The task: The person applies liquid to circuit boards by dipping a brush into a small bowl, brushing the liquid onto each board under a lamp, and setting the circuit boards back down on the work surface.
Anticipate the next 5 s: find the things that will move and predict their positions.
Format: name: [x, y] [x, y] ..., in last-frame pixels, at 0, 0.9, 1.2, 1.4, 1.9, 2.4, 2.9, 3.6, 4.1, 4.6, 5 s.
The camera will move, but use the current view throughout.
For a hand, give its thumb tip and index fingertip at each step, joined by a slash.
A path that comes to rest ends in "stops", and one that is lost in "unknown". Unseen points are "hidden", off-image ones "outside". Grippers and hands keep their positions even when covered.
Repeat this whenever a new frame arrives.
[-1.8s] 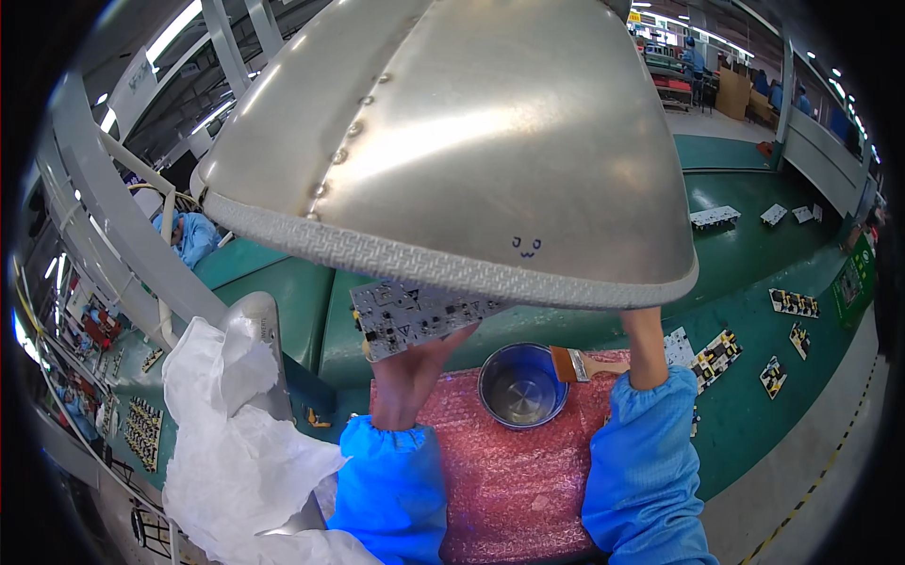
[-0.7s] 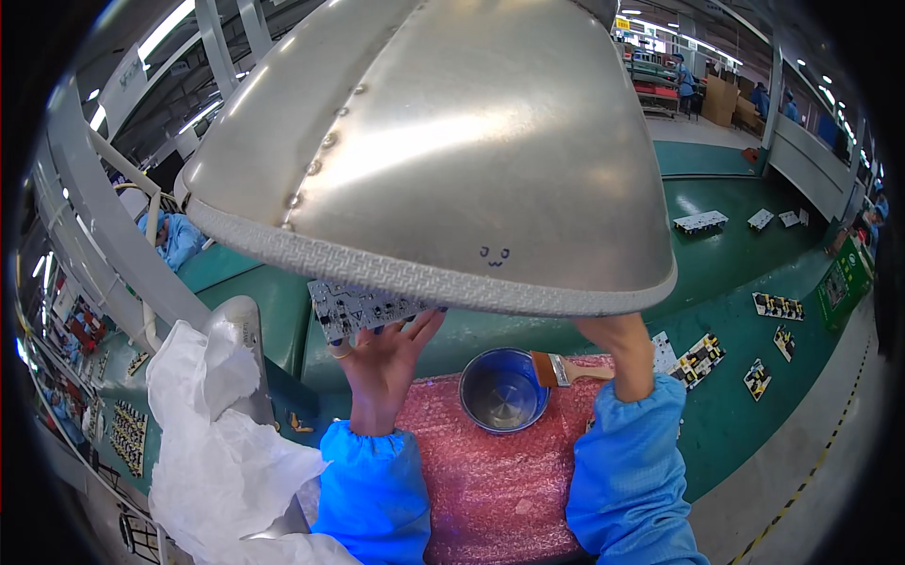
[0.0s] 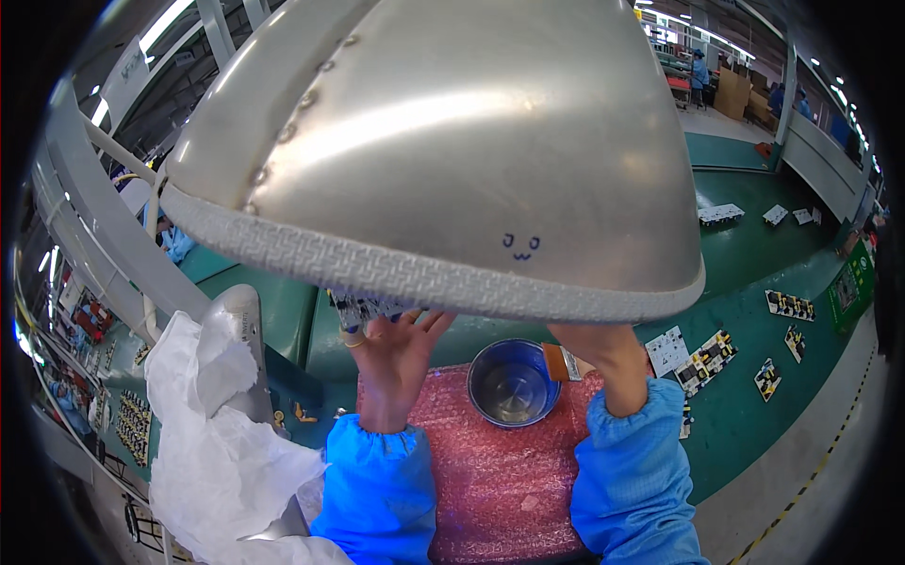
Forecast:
brush with yellow-wrapped handle: hidden [476, 274] [479, 308] [454, 297] [451, 312] [418, 312] hidden hidden hidden [734, 310] [806, 321]
long circuit board: [382, 304] [413, 287] [408, 286] [414, 302] [413, 284] [404, 308] hidden hidden [737, 281] stops
left hand: [349, 305]/[388, 331] [357, 308]/[399, 273] [358, 309]/[396, 276] [376, 310]/[415, 281] [369, 306]/[403, 279] [370, 316]/[399, 278] [310, 312]/[353, 274] [336, 309]/[366, 294] [383, 288]/[382, 276] [411, 304]/[408, 284] [388, 302]/[389, 286]
right hand: [540, 293]/[545, 264] [506, 303]/[503, 280] [509, 316]/[501, 295] [496, 311]/[490, 291] [489, 320]/[485, 297] [524, 289]/[526, 265] [603, 237]/[607, 226] [593, 234]/[599, 231] [609, 242]/[608, 229] [703, 335]/[694, 309] [777, 297]/[778, 300]

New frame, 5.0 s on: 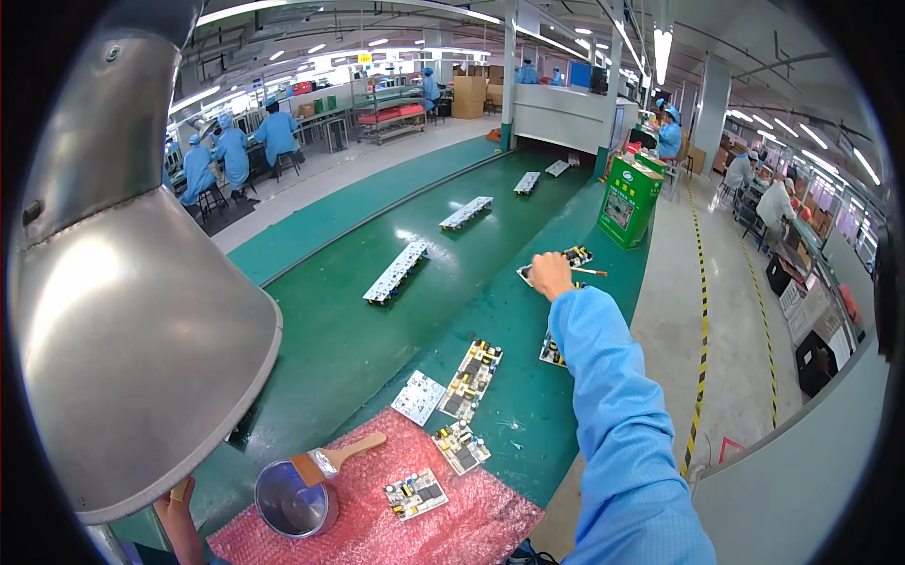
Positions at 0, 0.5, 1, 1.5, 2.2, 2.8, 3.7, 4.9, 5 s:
brush with yellow-wrapped handle: [580, 270] [579, 272] [559, 270] [601, 387] [665, 426] [663, 427] [543, 434] [267, 471] [267, 471]
long circuit board: [556, 263] [554, 267] [534, 274] [534, 435] [533, 441] [531, 436] [260, 521] [145, 456] [146, 453]
left hand: [177, 476]/[173, 461] [177, 499]/[168, 481] [182, 512]/[173, 491] outside [554, 505]/[576, 443] [549, 496]/[584, 440] [211, 552]/[229, 508] [137, 519]/[147, 480] [135, 515]/[146, 476]
right hand: [534, 271]/[538, 271] [543, 267]/[545, 265] [525, 280]/[531, 278] [562, 456]/[568, 445] [621, 454]/[614, 440] [621, 453]/[614, 440] [543, 434]/[503, 410] [262, 455]/[265, 451] [262, 457]/[265, 452]

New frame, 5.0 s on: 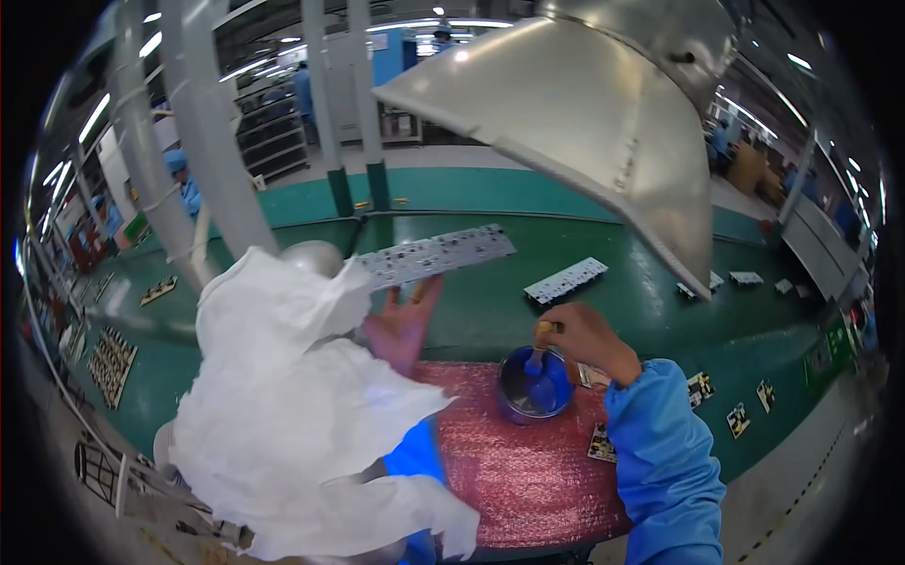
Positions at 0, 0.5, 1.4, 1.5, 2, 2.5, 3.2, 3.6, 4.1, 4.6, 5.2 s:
brush with yellow-wrapped handle: [537, 349] [559, 335] [567, 337] [566, 335] [574, 324] [602, 286] [546, 283] [523, 289] hidden hidden hidden
long circuit board: [436, 256] [430, 258] [441, 256] [443, 253] [456, 255] [468, 257] [511, 284] [538, 312] [505, 290] [488, 289] [473, 294]
left hand: [352, 287]/[397, 270] [353, 283]/[398, 263] [364, 279]/[410, 254] [364, 278]/[411, 252] unknown
right hand: [547, 337]/[548, 335] [567, 325]/[568, 323] [576, 312]/[574, 298] [574, 310]/[572, 295] [590, 302]/[591, 301] [622, 275]/[621, 268] [603, 285]/[607, 271] [584, 286]/[585, 273] [622, 294]/[628, 277] [638, 281]/[649, 263] [662, 274]/[661, 267]

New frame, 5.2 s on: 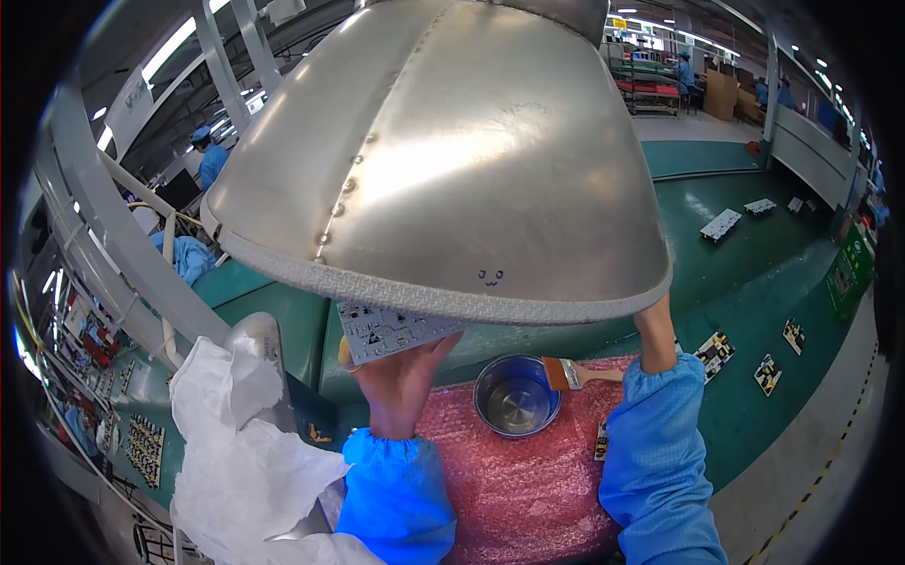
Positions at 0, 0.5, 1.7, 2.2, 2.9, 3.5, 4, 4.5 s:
brush with yellow-wrapped handle: hidden [470, 312] hidden hidden hidden hidden hidden [500, 327]
long circuit board: [407, 326] [431, 317] [414, 320] [398, 318] [400, 319] [402, 321] stops
left hand: [343, 334]/[393, 286] [367, 338]/[412, 290] [352, 343]/[396, 288] [339, 342]/[384, 290] unknown
right hand: [620, 242]/[618, 233] [554, 281]/[556, 262] [584, 275]/[590, 252] [585, 275]/[591, 247] [574, 288]/[572, 268] [542, 293]/[542, 274] [512, 313]/[512, 286] [497, 334]/[495, 308]

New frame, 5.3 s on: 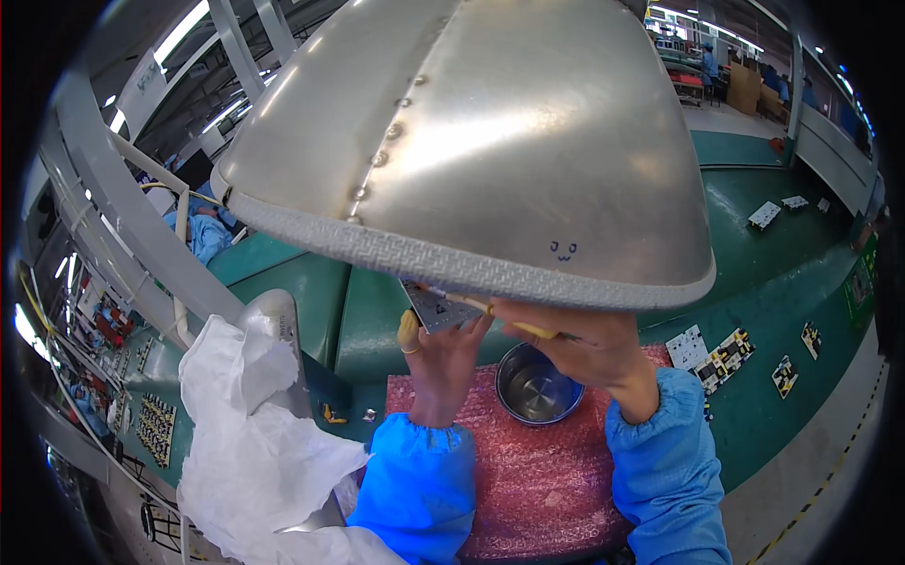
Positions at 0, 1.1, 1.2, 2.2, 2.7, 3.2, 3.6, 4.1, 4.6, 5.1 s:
brush with yellow-wrapped handle: [484, 307] [464, 323] [477, 320] [661, 270] [710, 292] [716, 298] [720, 296] [724, 296] [717, 287] [552, 353]
long circuit board: [450, 307] [437, 323] [434, 325] hidden hidden [527, 284] stops
small circuit board: [620, 435] [620, 435] [620, 435] [620, 435] [620, 435] [637, 435] [642, 430] [646, 429] [576, 384] [413, 332]
left hand: [396, 318]/[442, 281] [397, 325]/[426, 278] [385, 327]/[417, 278] [392, 300]/[389, 286] [611, 458]/[637, 436] [628, 442]/[644, 434] [636, 443]/[637, 439] [639, 441]/[639, 436] [565, 408]/[592, 343] [385, 353]/[417, 317]
right hand: [520, 325]/[507, 305] [576, 281]/[579, 258] [580, 280]/[583, 255] [687, 250]/[682, 260] [736, 274]/[729, 274] [740, 281]/[734, 280] [744, 281]/[737, 281] [747, 280]/[740, 279] [740, 274]/[734, 267] [554, 335]/[559, 330]

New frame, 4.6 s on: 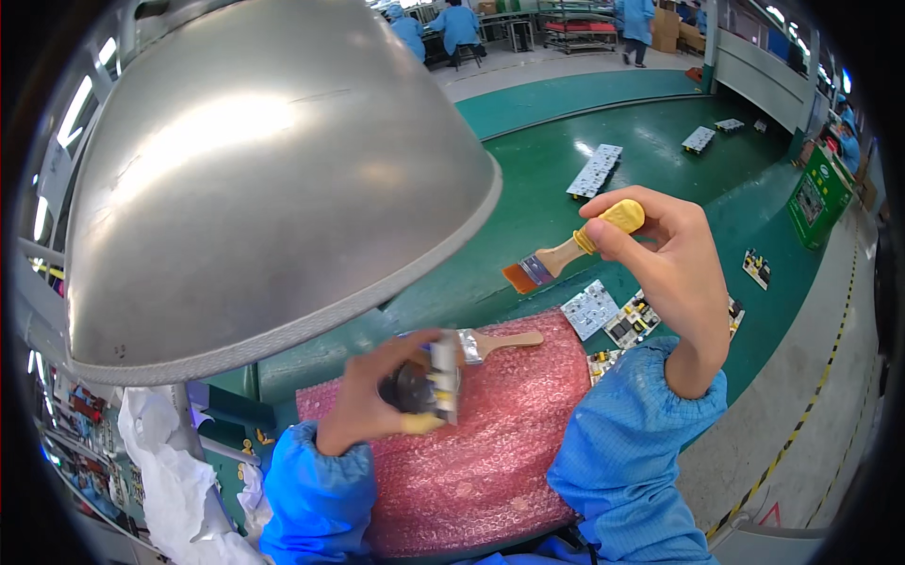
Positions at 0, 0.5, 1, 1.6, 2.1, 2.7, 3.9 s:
brush with yellow-wrapped handle: [570, 249] [399, 353] [409, 344] [420, 323] [423, 341] hidden hidden
small circuit board: [443, 377] [282, 355] [283, 355] [317, 374] [326, 345] [340, 306] [340, 306]
small circuit board: [604, 364] [604, 364] [604, 364] [604, 364] [604, 364] [604, 364] [584, 316]
left hand: [431, 405]/[440, 335] [268, 377]/[292, 335] [269, 381]/[305, 340] [316, 380]/[328, 351] [322, 354]/[320, 344] [474, 438]/[465, 406] [595, 379]/[576, 298]
right hand: [598, 227]/[594, 218] [395, 336]/[403, 327] [405, 333]/[410, 319] [421, 308]/[423, 292] [415, 311]/[419, 295] [381, 311]/[383, 310] [384, 323]/[380, 319]

